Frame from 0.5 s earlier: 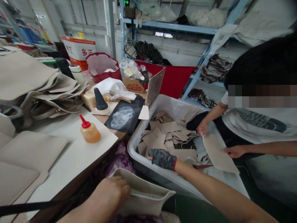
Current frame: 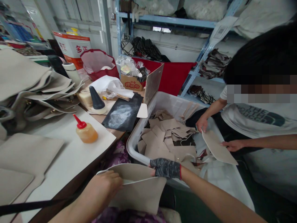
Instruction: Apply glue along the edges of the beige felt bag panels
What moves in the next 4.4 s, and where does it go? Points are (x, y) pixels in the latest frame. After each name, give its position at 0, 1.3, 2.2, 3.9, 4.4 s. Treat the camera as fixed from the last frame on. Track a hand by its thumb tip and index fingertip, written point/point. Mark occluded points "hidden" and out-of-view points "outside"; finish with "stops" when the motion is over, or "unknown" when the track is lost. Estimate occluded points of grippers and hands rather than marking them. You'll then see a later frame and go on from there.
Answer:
beige felt bag panel: (134, 189) (131, 189) (129, 191) (126, 189) (126, 190)
left hand: (120, 182)/(118, 191) (139, 166)/(141, 170) (141, 167)/(141, 170) (128, 167)/(128, 170) (131, 168)/(132, 171)
right hand: (151, 173)/(148, 172) (157, 168)/(152, 164) (147, 170)/(147, 166) (142, 170)/(140, 169) (138, 169)/(138, 169)

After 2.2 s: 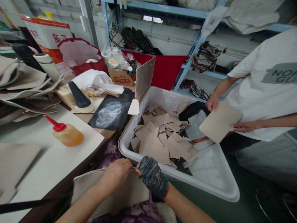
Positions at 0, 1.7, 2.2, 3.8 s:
beige felt bag panel: (118, 195) (115, 195) (115, 196) (112, 198)
left hand: (131, 169)/(132, 171) (117, 170)/(118, 173) (120, 170)/(121, 173) (115, 171)/(116, 175)
right hand: (137, 170)/(138, 167) (131, 172)/(131, 170) (128, 171)/(128, 171) unknown

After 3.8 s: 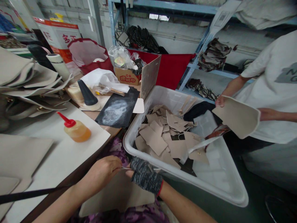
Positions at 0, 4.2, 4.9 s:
beige felt bag panel: (118, 192) (128, 188) (128, 194)
left hand: (121, 166)/(122, 170) (120, 187)/(129, 184) (126, 174)/(132, 181)

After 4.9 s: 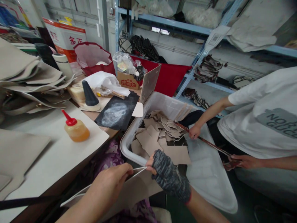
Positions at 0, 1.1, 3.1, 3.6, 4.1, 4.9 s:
beige felt bag panel: (128, 193) (131, 189) (127, 190) (127, 190) (121, 184) (117, 194)
left hand: (126, 174)/(131, 181) (132, 173)/(134, 182) (121, 173)/(122, 176) (123, 173)/(122, 181) (114, 168)/(115, 170) (115, 168)/(119, 168)
right hand: (149, 166)/(145, 167) (143, 175)/(144, 173) unknown

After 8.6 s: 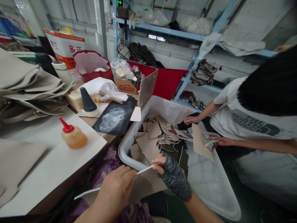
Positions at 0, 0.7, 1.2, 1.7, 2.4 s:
beige felt bag panel: (135, 188) (143, 190) (157, 180) (164, 162) (164, 149)
right hand: (154, 165)/(151, 164) (151, 171)/(150, 166) (179, 153)/(176, 154) (190, 151)/(191, 145) (170, 138)/(169, 141)

